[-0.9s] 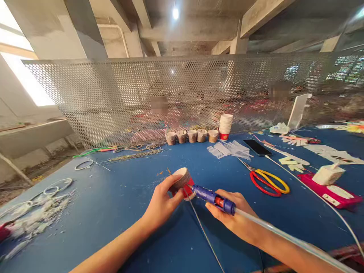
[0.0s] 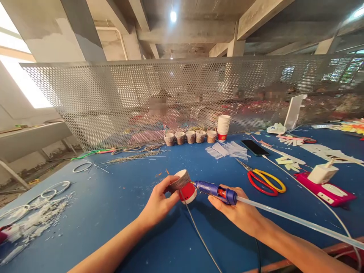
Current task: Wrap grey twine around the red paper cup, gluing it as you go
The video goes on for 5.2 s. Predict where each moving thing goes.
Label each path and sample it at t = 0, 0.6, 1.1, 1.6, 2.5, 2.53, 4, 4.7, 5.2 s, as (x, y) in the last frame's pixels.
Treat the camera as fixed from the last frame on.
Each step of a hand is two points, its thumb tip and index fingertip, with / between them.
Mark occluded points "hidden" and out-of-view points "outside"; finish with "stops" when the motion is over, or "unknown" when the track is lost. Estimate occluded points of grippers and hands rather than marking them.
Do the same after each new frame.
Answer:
red paper cup: (185, 187) (184, 188) (182, 185) (182, 185) (163, 202) (163, 203) (144, 195) (165, 199) (182, 170)
blue hot glue gun: (218, 193) (218, 192) (223, 174) (220, 171) (224, 173) stops
grey twine: (198, 232) (198, 232) (202, 232) (214, 233) (202, 224) (203, 227) (175, 223) (181, 248) (199, 224)
left hand: (178, 191)/(183, 183) (179, 191)/(183, 183) (176, 188)/(180, 180) (176, 189)/(183, 180) (156, 208)/(158, 196) (156, 208)/(158, 197) (136, 203)/(134, 192) (159, 208)/(158, 195) (179, 180)/(183, 175)
right hand: (211, 196)/(216, 206) (211, 195)/(222, 209) (215, 174)/(216, 187) (215, 173)/(219, 179) (260, 198)/(261, 207) (261, 198)/(261, 208) (261, 201)/(260, 205) (265, 213)/(264, 216) (190, 184)/(188, 184)

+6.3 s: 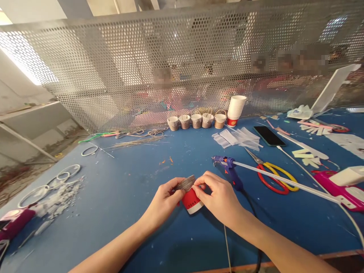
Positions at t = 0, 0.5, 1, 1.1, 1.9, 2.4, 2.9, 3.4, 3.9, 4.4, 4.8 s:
grey twine: (226, 241) (227, 242) (228, 246) (228, 246) (228, 248) (229, 244) (223, 238) (221, 238) (217, 238) stops
left hand: (182, 194)/(193, 187) (185, 196)/(191, 190) (186, 194)/(186, 197) (185, 194)/(185, 197) (182, 194)/(188, 196) (183, 200)/(187, 198) (183, 186)/(187, 196) (186, 196)/(193, 192) (186, 195)/(189, 195) (186, 199)/(193, 192) (186, 200)/(194, 192)
right hand: (199, 186)/(197, 192) (200, 187)/(199, 194) (198, 190)/(197, 197) (198, 190)/(197, 197) (199, 190)/(198, 196) (201, 189)/(200, 194) (200, 186)/(200, 182) (197, 186)/(196, 177) (195, 190)/(195, 179) (193, 193)/(196, 181) (195, 187)/(197, 182)

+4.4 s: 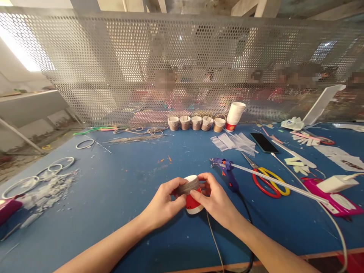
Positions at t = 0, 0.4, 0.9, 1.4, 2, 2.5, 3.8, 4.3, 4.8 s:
red paper cup: (192, 195) (192, 195) (184, 185) (182, 184) (183, 179) (187, 183) (191, 196) (191, 196) (189, 192)
grey twine: (214, 238) (214, 237) (205, 230) (204, 231) (201, 222) (205, 225) (208, 222) stops
left hand: (184, 197)/(192, 191) (184, 198)/(192, 191) (179, 175)/(183, 190) (180, 178)/(188, 187) (178, 176)/(183, 179) (187, 183)/(194, 186) (189, 191)/(193, 188) (187, 195)/(190, 189) (182, 194)/(185, 193)
right hand: (192, 191)/(195, 181) (194, 186)/(195, 181) (205, 176)/(202, 175) (203, 192)/(200, 197) (233, 185)/(242, 196) (197, 184)/(197, 190) (201, 185)/(203, 185) (201, 184)/(202, 185) (200, 189)/(200, 192)

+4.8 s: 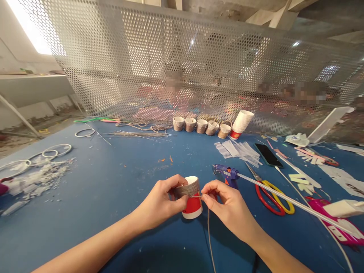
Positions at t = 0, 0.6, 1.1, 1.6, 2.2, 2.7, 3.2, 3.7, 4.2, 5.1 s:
red paper cup: (191, 198) (190, 191) (192, 186) (190, 181) (190, 182) stops
blue hot glue gun: (229, 174) (229, 174) (229, 174) (229, 174) (229, 173) (228, 199) (224, 201) (222, 207) (224, 213) (215, 213)
grey twine: (209, 235) (211, 243) (211, 247) (196, 227) (195, 222) (196, 224) (195, 225) (192, 227) (192, 224) (194, 228)
left hand: (184, 198)/(187, 198) (185, 195)/(189, 195) (186, 195)/(194, 192) (185, 187)/(190, 182) (184, 191)/(191, 180) (184, 190)/(190, 183) (183, 191)/(192, 183) (183, 192)/(192, 181) (187, 185)/(189, 182) (186, 191)/(193, 182)
right hand: (204, 196)/(203, 199) (201, 197)/(200, 205) (197, 206)/(198, 215) unknown

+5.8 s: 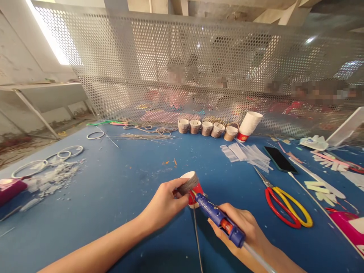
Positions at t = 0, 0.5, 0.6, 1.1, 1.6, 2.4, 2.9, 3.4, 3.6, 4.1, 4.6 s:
blue hot glue gun: (221, 219) (218, 221) (218, 222) (219, 222) (220, 221) (221, 218) (220, 221) (223, 216) (225, 212) (225, 217) (223, 219)
left hand: (190, 195)/(197, 191) (188, 196)/(197, 192) (188, 197)/(198, 189) (188, 196)/(198, 186) (187, 196)/(198, 188) (189, 196)/(198, 187) (187, 196)/(197, 190) (188, 195)/(197, 188) (189, 194)/(196, 187) (189, 195)/(197, 185) (188, 192)/(195, 183)
right hand: (216, 220)/(216, 221) (216, 221)/(216, 224) (216, 222)/(216, 225) (216, 223)/(217, 227) (216, 222)/(217, 226) (216, 221)/(218, 223) (215, 222)/(217, 226) (216, 218)/(220, 222) (218, 215)/(223, 220) (217, 218)/(220, 221) (216, 220)/(221, 224)

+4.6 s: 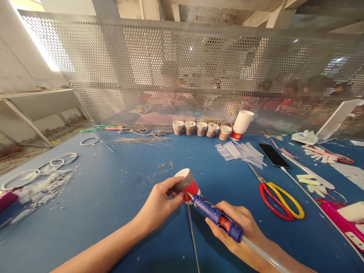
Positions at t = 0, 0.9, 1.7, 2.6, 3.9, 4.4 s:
blue hot glue gun: (217, 217) (223, 209) (226, 200) (220, 207) (224, 177) (230, 179)
grey twine: (193, 235) (191, 233) (190, 233) (192, 231) (192, 240) (198, 248)
left hand: (184, 193)/(190, 184) (184, 193)/(190, 187) (184, 194)/(188, 189) (184, 194)/(189, 186) (183, 193)/(188, 182) (177, 202)/(188, 181)
right hand: (211, 218)/(216, 223) (215, 211)/(220, 218) (218, 202)/(224, 214) (217, 208)/(220, 219) (219, 178)/(218, 176) (212, 225)/(210, 208)

